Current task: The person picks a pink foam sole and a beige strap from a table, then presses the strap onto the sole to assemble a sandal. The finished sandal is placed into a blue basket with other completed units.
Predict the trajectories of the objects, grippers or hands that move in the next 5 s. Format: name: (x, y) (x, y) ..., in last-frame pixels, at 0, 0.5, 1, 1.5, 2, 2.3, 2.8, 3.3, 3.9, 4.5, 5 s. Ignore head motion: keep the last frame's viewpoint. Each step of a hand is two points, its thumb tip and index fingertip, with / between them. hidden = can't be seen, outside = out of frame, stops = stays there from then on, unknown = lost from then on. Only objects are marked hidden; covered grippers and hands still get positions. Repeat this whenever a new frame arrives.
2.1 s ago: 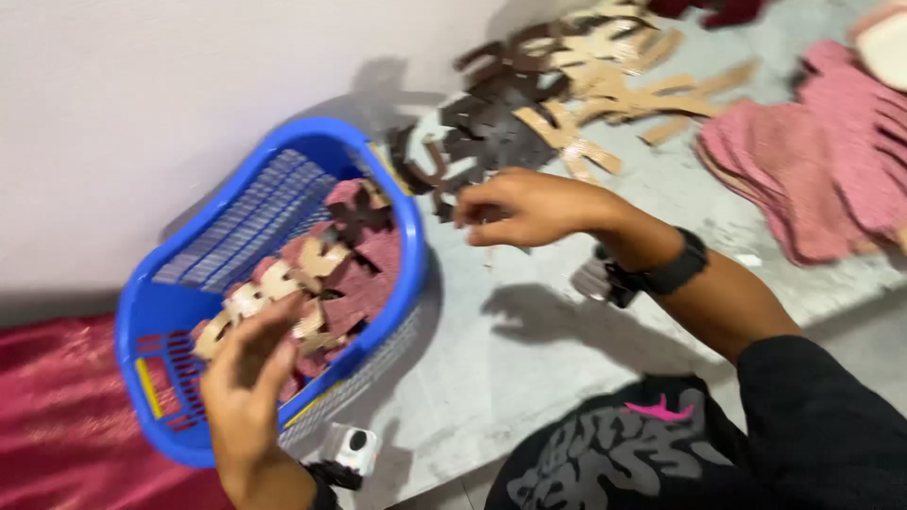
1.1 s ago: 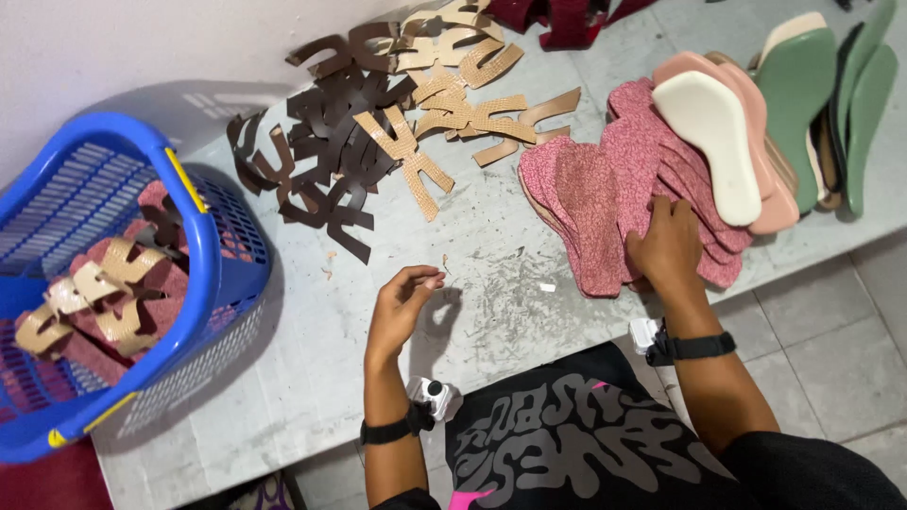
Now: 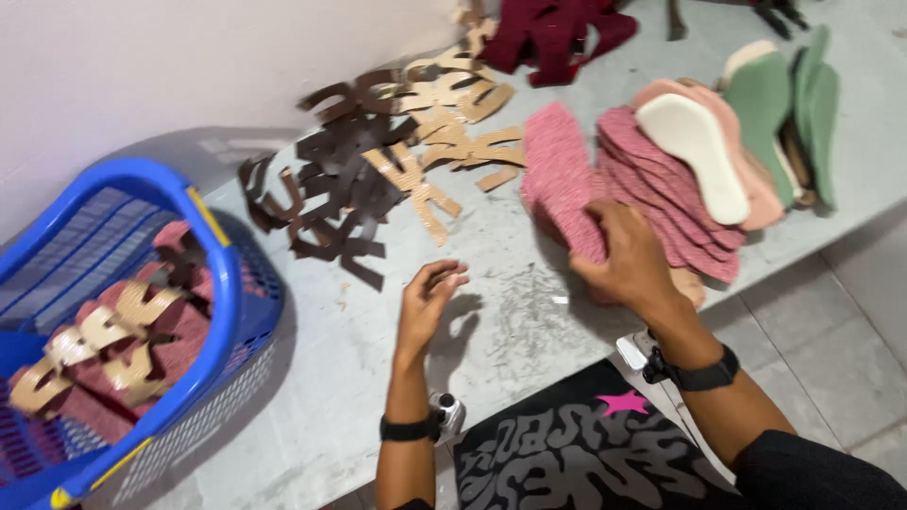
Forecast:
pink speckled foam sole: (567, 191) (378, 298) (348, 329) (336, 328) (327, 332) (332, 335) (335, 334) (327, 336) (340, 329) (343, 323) (350, 322)
beige textured H-shaped strap: (417, 188) (417, 188) (417, 188) (417, 188) (417, 188) (417, 188) (417, 188) (417, 188) (412, 187) (403, 189) (361, 219)
left hand: (453, 279)/(455, 265) (366, 284)/(384, 267) (332, 310)/(346, 300) (315, 307)/(336, 299) (309, 314)/(323, 305) (313, 319)/(327, 309) (320, 317)/(332, 308) (313, 322)/(328, 312) (326, 310)/(342, 302) (331, 303)/(349, 298) (338, 306)/(355, 299)
right hand: (577, 253)/(593, 204) (411, 345)/(399, 302) (420, 263)/(419, 250) (379, 238)/(379, 229) (351, 252)/(348, 236) (357, 250)/(349, 225) (372, 256)/(362, 247) (408, 215)/(402, 210) (429, 204)/(429, 196) (406, 195)/(420, 179) (407, 255)/(390, 227)

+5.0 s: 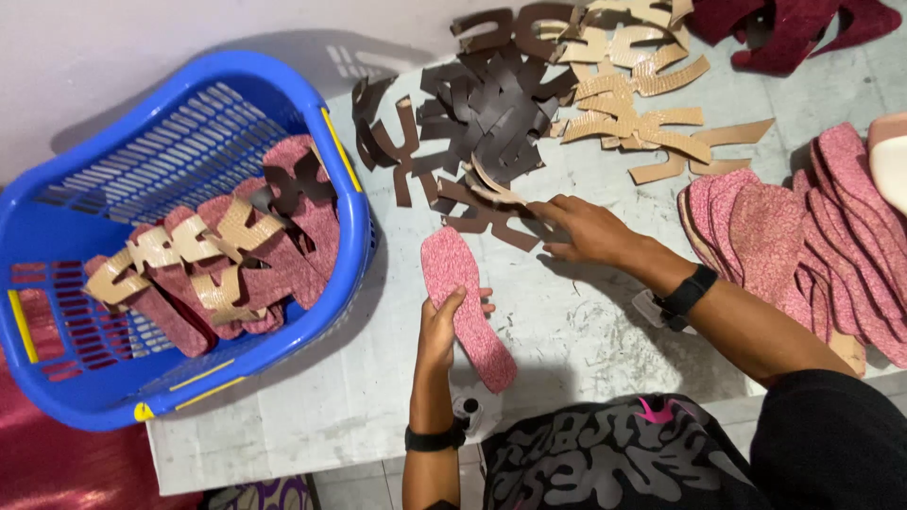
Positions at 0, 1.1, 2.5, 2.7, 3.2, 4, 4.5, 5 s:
pink speckled foam sole: (466, 307) (458, 308) (494, 317) (505, 320) (557, 339) (560, 343) (571, 350) (576, 353)
beige textured H-shaped strap: (507, 195) (480, 216) (612, 231) (635, 248) (606, 281) (560, 320) (578, 314) (581, 313)
left hand: (460, 289)/(474, 282) (452, 289)/(463, 282) (492, 296)/(502, 282) (503, 300)/(515, 284) (557, 303)/(570, 279) (543, 304)/(570, 294) (556, 307)/(581, 296) (565, 311)/(588, 300)
right hand: (547, 250)/(534, 210) (486, 227)/(498, 203) (615, 243)/(609, 218) (645, 257)/(630, 243) (623, 271)/(650, 252) (575, 360)/(571, 311) (618, 347)/(616, 305) (627, 346)/(617, 314)

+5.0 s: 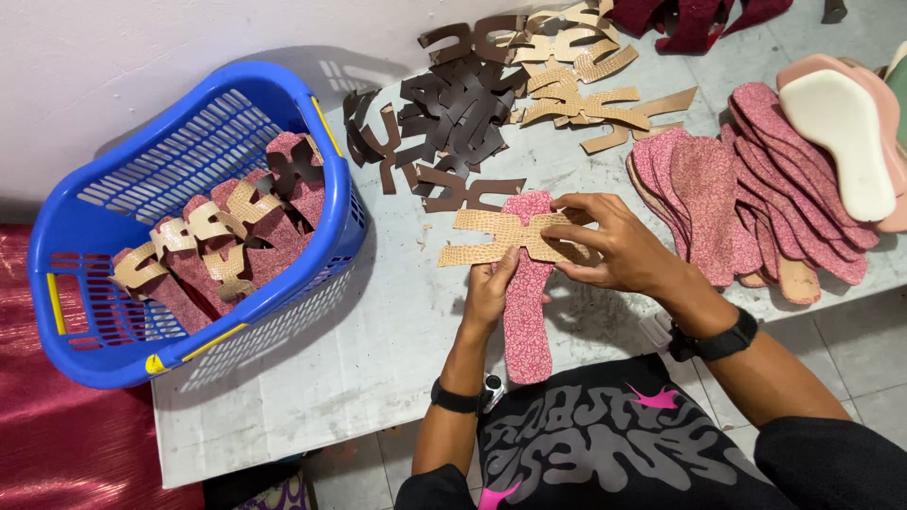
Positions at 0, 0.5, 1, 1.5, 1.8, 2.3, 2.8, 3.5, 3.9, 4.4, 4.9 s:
pink speckled foam sole: (526, 288) (536, 284) (538, 281) (527, 291) (527, 295) (525, 296) (532, 309) (530, 313) (529, 297) stops
beige textured H-shaped strap: (516, 237) (531, 233) (538, 235) (526, 249) (527, 260) (526, 267) (522, 282) (508, 294) (507, 276) (515, 288) (518, 294)
left hand: (512, 250)/(532, 243) (525, 245)/(542, 246) (537, 255)/(545, 254) (500, 258)/(483, 235) (511, 260)/(493, 231) (509, 263)/(509, 242) (511, 253)/(507, 255) (505, 279)/(498, 272) (500, 267)/(489, 262) (509, 274)/(502, 265) (510, 277)/(509, 265)
right hand: (561, 268)/(546, 236) (577, 268)/(565, 228) (561, 243)/(558, 210) (546, 253)/(543, 234) (540, 262)/(536, 244) (541, 266)/(534, 248) (534, 276)/(532, 259) (517, 283)/(519, 264) (520, 256)/(535, 221) (525, 260)/(530, 235) (535, 260)/(526, 243)

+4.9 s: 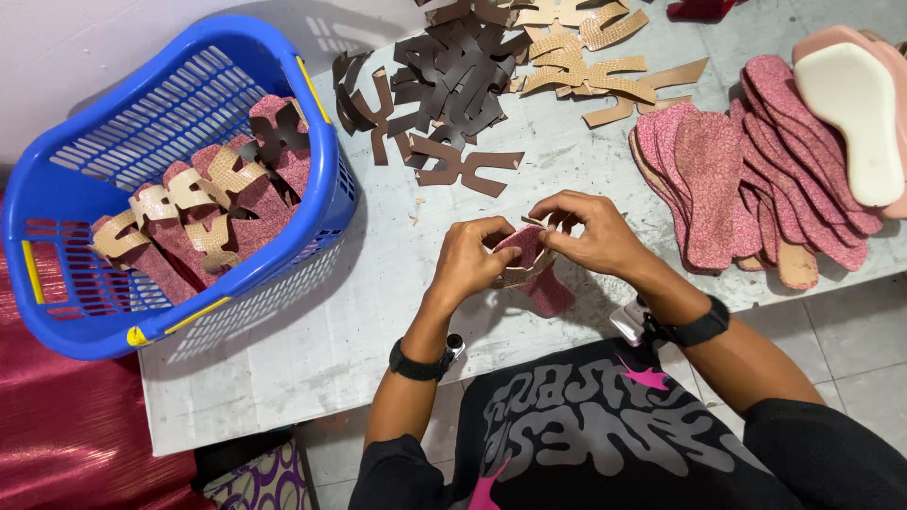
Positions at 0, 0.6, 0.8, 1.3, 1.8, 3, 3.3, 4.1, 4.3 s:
pink speckled foam sole: (536, 272) (538, 292) (540, 295) (548, 298) (571, 264) (582, 259) (583, 257) (580, 254) (576, 252)
beige textured H-shaped strap: (524, 269) (528, 278) (532, 280) (541, 279) (523, 239) (535, 254) stops
left hand: (517, 251)/(516, 238) (523, 257)/(523, 241) (531, 260)/(529, 246) (545, 259)/(537, 251) (509, 232)/(513, 226) (518, 258)/(520, 246) (516, 252)/(522, 241) (509, 242)/(515, 241) (505, 243)/(511, 241)
right hand: (544, 234)/(535, 216) (542, 245)/(532, 237) (545, 248)/(536, 241) (537, 242)/(545, 231) (581, 205)/(579, 201) (572, 256)/(582, 245) (573, 254)/(583, 244) (555, 246)/(541, 203) (552, 248)/(541, 208)

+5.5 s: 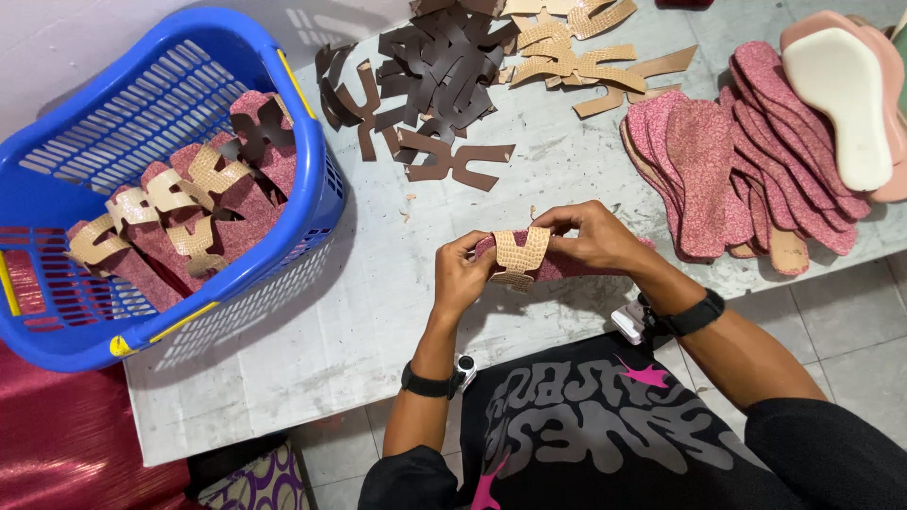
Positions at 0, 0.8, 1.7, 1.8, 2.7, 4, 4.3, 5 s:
pink speckled foam sole: (561, 258) (558, 253) (552, 261) (551, 261) (646, 278) (648, 254) (640, 259) (609, 263)
beige textured H-shaped strap: (519, 255) (519, 254) (515, 260) (514, 262) (604, 292) (602, 258) (595, 261) (571, 262)
left hand: (497, 247)/(503, 243) (497, 251)/(507, 247) (491, 252)/(501, 240) (494, 251)/(502, 245) (582, 295)/(586, 276) (574, 265)/(573, 248) (568, 266)/(564, 249) (553, 272)/(549, 251)
right hand: (539, 242)/(532, 230) (537, 239)/(528, 228) (538, 252)/(526, 243) (538, 254)/(527, 248) (639, 279)/(634, 255) (635, 247)/(631, 228) (625, 249)/(621, 234) (595, 248)/(593, 234)

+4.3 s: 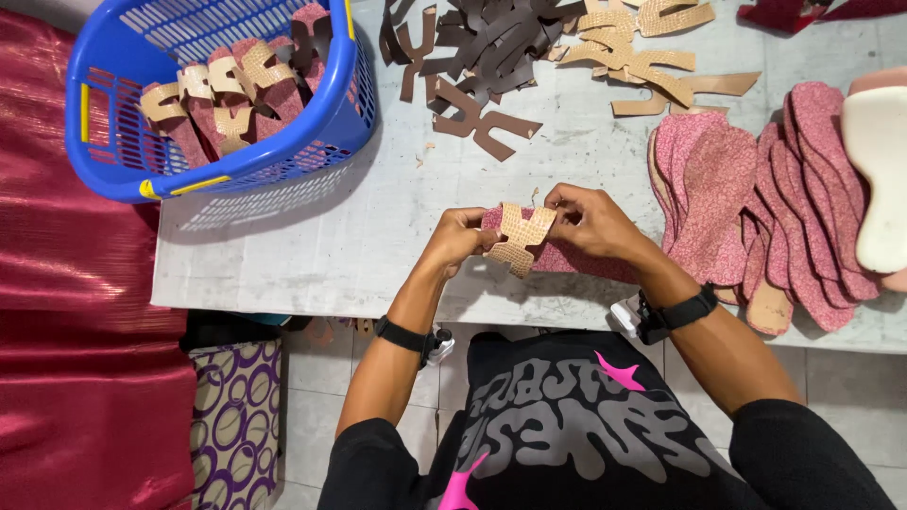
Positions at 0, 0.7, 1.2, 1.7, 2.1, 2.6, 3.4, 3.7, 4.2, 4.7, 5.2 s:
pink speckled foam sole: (561, 246) (530, 240) (550, 238) (566, 217) (548, 224) (543, 228) (540, 246) (545, 245) (562, 245) (565, 239) (581, 249)
beige textured H-shaped strap: (520, 235) (499, 229) (517, 217) (531, 190) (520, 186) (516, 192) (518, 200) (526, 206) (541, 206) (542, 202) (562, 209)
left hand: (498, 233)/(503, 220) (481, 233)/(486, 215) (498, 212)/(504, 198) (511, 182)/(517, 168) (509, 171)/(510, 158) (508, 175)/(510, 164) (512, 182)/(518, 174) (525, 184)/(527, 178) (539, 184)/(538, 180) (535, 176)/(533, 174) (556, 186)/(555, 182)
right hand: (544, 230)/(546, 216) (521, 222)/(525, 209) (543, 226)/(535, 213) (559, 199)/(555, 191) (547, 203)/(538, 198) (543, 208)/(532, 203) (538, 228)/(528, 219) (546, 234)/(538, 230) (558, 228)/(552, 226) (555, 232)/(548, 230) (583, 220)/(574, 211)

